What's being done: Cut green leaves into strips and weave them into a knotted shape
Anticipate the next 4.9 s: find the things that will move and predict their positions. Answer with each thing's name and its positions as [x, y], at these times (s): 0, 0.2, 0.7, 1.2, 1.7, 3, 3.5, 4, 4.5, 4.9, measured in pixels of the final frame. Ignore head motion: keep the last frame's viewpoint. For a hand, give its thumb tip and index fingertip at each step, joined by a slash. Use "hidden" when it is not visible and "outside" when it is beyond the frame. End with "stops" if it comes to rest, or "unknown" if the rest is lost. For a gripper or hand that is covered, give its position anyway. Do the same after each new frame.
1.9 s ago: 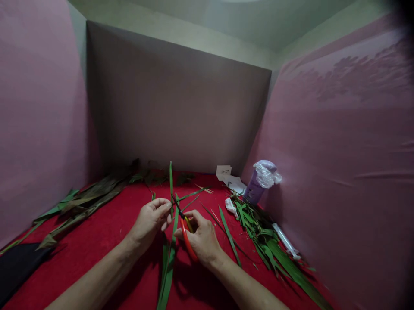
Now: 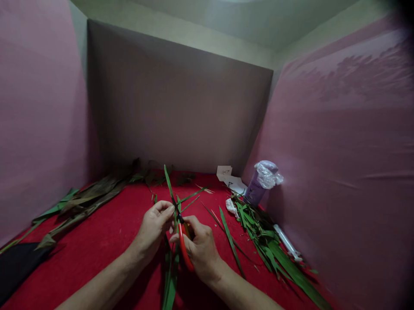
long split green leaf: [174, 232] [174, 232] [158, 233] [156, 235] [158, 233] [161, 233] [162, 236] [163, 236] stops
left hand: [176, 206]/[174, 211] [175, 206]/[173, 210] [165, 198]/[163, 200] [163, 199]/[159, 200] [166, 199]/[162, 200] [169, 201]/[166, 204] [172, 205]/[169, 208] [171, 204]/[168, 207] [166, 199]/[162, 202] [168, 201]/[165, 206]
right hand: [175, 233]/[175, 227] [177, 233]/[177, 227] [173, 239]/[176, 229] [172, 240]/[175, 228] [173, 239]/[176, 226] [175, 240]/[175, 229] [174, 240]/[177, 228] [181, 238]/[175, 228] [173, 242]/[175, 230] [170, 241]/[176, 229]

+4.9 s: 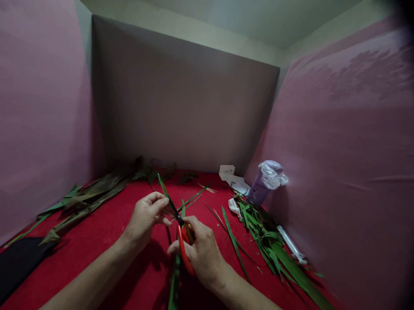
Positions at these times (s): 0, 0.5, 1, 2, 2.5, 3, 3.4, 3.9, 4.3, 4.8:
long split green leaf: [169, 234] [169, 234] [169, 234] [169, 233] [175, 234] [175, 233] [179, 233] [180, 233] [176, 234] [174, 234]
left hand: [172, 200]/[167, 204] [172, 199]/[167, 204] [172, 200]/[168, 205] [173, 202]/[168, 206] [176, 205]/[171, 210] [176, 205]/[171, 209] [179, 208]/[175, 212] [180, 209]/[176, 213] [173, 200]/[169, 202] [172, 200]/[168, 204]

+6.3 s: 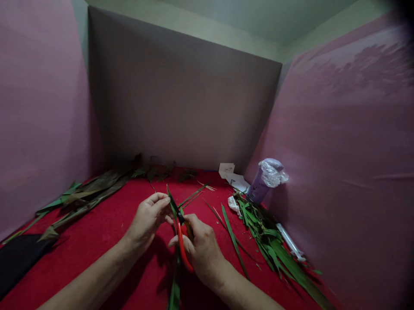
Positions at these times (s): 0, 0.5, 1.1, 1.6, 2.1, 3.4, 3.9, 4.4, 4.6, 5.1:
red and yellow scissors: [182, 230] [188, 226] [188, 224] [186, 225] [188, 223] [181, 234] stops
left hand: [174, 199]/[171, 203] [173, 199]/[170, 203] [167, 196]/[164, 198] [162, 194]/[161, 198] [170, 204]/[170, 197] [170, 199]/[166, 203] stops
right hand: [178, 236]/[178, 226] [183, 228]/[182, 220] [183, 228]/[183, 220] [184, 229]/[182, 219] [181, 226]/[184, 219] [167, 245]/[175, 232] [166, 246]/[175, 233] [174, 243]/[175, 234] [176, 241]/[176, 234] [176, 240]/[175, 232]

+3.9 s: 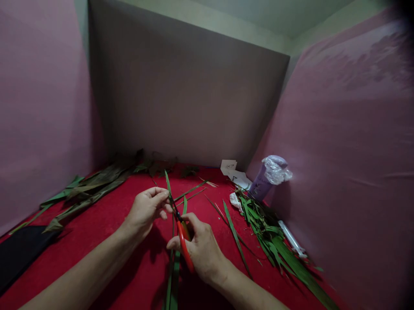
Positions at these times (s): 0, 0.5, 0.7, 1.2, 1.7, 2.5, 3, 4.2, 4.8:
right hand: [169, 240]/[177, 228] [176, 237]/[177, 229] [178, 235]/[178, 228] [178, 234]/[177, 227] [172, 238]/[178, 226] [181, 233]/[177, 226] [180, 235]/[179, 224] [179, 234]/[177, 226] [174, 237]/[177, 224]

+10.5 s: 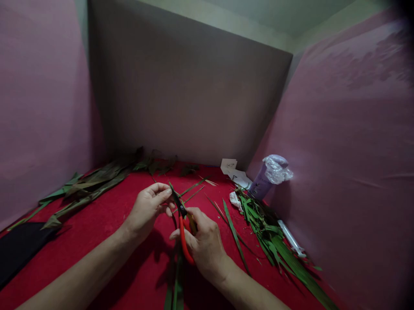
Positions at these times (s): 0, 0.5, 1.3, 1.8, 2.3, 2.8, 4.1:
red and yellow scissors: [184, 221] [184, 221] [197, 209] [203, 206] [212, 216] [212, 216] hidden
long split green leaf: [176, 224] [176, 224] [179, 227] [178, 231] [178, 233] [174, 228] [120, 166]
left hand: [175, 191]/[171, 194] [175, 191]/[172, 193] [175, 192]/[171, 194] [172, 191]/[169, 192] [164, 188]/[161, 189] [173, 190]/[171, 191] [126, 170]/[124, 172]
right hand: [177, 228]/[181, 216] [179, 228]/[181, 218] [194, 214]/[195, 207] [207, 209]/[207, 211] [177, 228]/[185, 254] [185, 215]/[186, 223] [181, 195]/[179, 196]

